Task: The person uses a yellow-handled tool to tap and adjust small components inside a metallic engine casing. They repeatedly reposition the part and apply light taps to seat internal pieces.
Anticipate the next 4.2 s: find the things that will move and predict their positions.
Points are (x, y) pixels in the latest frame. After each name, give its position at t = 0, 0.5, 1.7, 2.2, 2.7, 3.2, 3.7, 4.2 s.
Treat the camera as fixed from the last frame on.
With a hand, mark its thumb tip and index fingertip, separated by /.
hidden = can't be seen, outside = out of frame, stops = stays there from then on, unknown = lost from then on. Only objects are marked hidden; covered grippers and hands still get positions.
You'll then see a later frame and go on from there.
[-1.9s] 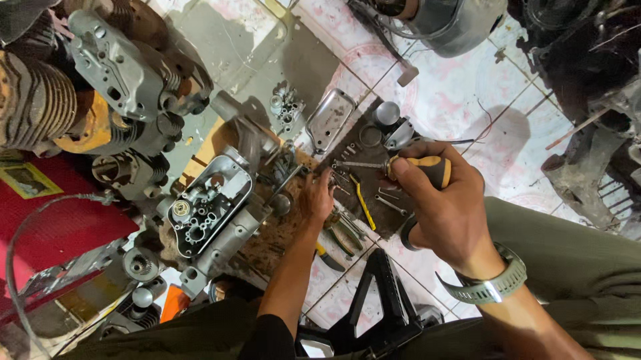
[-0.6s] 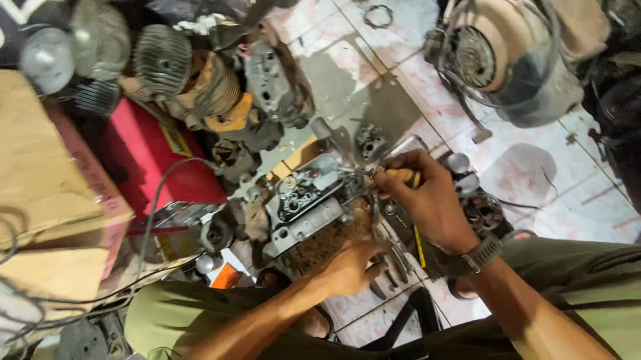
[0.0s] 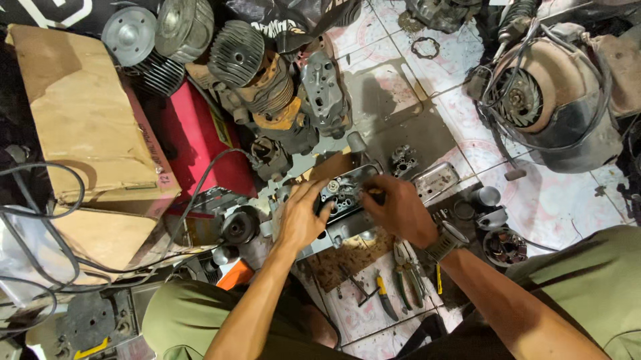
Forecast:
yellow and black handled screwdriver: (372, 192) (369, 190) (366, 194) (368, 195) (423, 185) (499, 213) (513, 218) (501, 213)
left hand: (331, 205)/(329, 181) (332, 197)/(331, 181) (332, 195)/(334, 184) (332, 194)/(334, 184) (361, 200)/(367, 194) (411, 238)/(406, 229) (403, 230)/(403, 230) (403, 228)/(403, 227)
right hand: (360, 191)/(360, 183) (358, 187)/(356, 182) (359, 192)/(361, 189) (361, 192)/(361, 186) (419, 170)/(415, 172) (509, 206)/(499, 209) (521, 210)/(514, 209) (510, 200)/(502, 199)

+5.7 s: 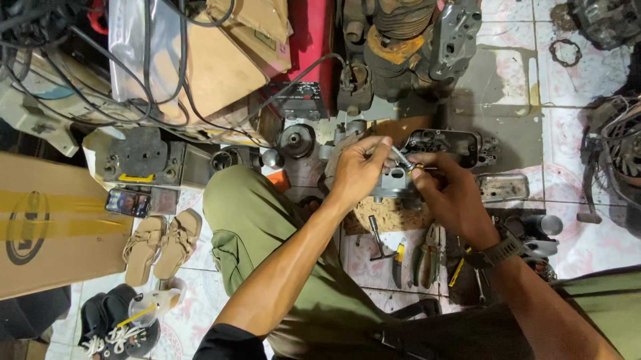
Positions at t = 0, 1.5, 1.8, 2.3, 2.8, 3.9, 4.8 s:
yellow and black handled screwdriver: (418, 169) (427, 175) (442, 174) (496, 132) (512, 126) (521, 144) (465, 249)
small silver sleeve bolt: (399, 156) (412, 161) (423, 156) (446, 132) hidden hidden hidden
left hand: (387, 141)/(394, 144) (402, 145)/(408, 160) (416, 141)/(418, 145) (436, 130)/(440, 130) (418, 127)/(428, 122) (406, 149)/(412, 144) (419, 150)/(425, 136)
right hand: (419, 170)/(415, 158) (426, 178)/(422, 165) (433, 172)/(436, 156) (482, 138)/(495, 126) (492, 126)/(509, 120) (503, 141)/(519, 138) (453, 253)/(468, 255)

